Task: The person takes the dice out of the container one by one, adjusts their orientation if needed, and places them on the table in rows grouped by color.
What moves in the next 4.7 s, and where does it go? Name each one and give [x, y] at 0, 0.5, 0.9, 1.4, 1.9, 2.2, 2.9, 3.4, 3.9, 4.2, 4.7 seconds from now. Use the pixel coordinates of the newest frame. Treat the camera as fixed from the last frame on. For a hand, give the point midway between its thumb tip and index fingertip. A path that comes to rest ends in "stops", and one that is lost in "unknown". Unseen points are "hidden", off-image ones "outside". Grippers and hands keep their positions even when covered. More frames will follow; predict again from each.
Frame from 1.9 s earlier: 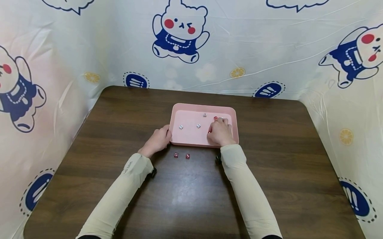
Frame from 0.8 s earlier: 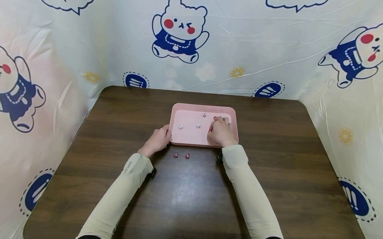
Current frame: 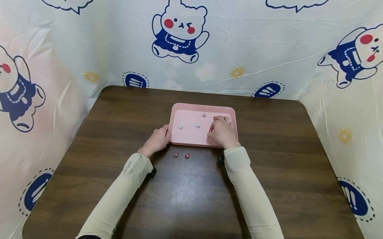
red die: [211, 131] [210, 131] [209, 131] [209, 132] [208, 133] [209, 134] [207, 138] [207, 140] [205, 144] [203, 147] [201, 152]
right hand: [205, 133] [204, 134] [204, 135] [203, 135] [203, 136] [203, 137] [202, 140] [201, 143] [199, 147] [197, 150] [196, 154]

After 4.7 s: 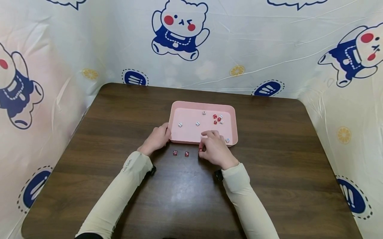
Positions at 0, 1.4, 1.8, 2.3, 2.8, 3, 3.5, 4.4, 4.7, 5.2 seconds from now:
right hand: [196, 152] [192, 157] [192, 157] [192, 157] [192, 157] [192, 157] [191, 157] [195, 141] [202, 131] [210, 124]

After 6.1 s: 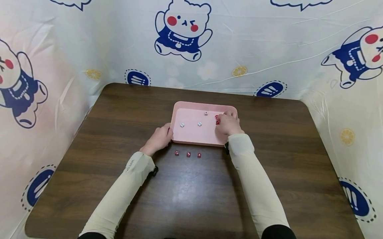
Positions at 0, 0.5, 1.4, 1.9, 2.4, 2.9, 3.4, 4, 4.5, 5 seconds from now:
red die: [217, 123] [218, 124] [217, 125] [217, 126] [218, 125] [219, 126] [220, 127] [220, 129] [218, 133] [217, 139]
right hand: [212, 124] [213, 128] [213, 129] [213, 129] [213, 128] [214, 129] [214, 130] [215, 132] [212, 136] [212, 141]

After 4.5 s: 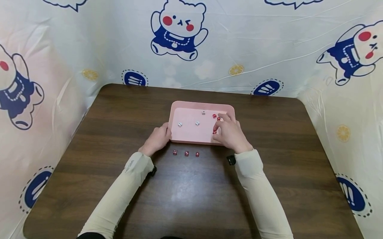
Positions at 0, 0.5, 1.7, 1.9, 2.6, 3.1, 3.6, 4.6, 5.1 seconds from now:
red die: [215, 132] [214, 138] [208, 152] [209, 153] [208, 155] stops
right hand: [209, 135] [209, 140] [204, 154] [204, 155] [203, 157] [202, 157] [201, 156] [210, 130] [212, 115]

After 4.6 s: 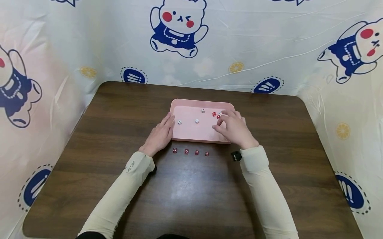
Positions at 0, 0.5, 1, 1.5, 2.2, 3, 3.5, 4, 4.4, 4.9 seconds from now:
right hand: [210, 128] [213, 113] [212, 106] [211, 112] stops

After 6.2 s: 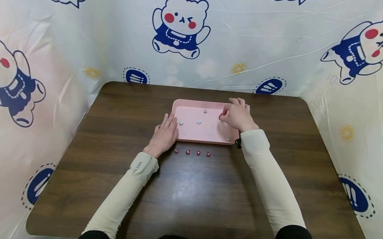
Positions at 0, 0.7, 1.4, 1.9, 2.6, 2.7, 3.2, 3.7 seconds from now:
red die: [222, 115] [221, 121] [223, 126] [224, 132] [224, 141] [224, 143] [222, 149] [220, 154]
right hand: [217, 118] [218, 123] [219, 128] [221, 135] [220, 143] [219, 145] [217, 151] [216, 155]

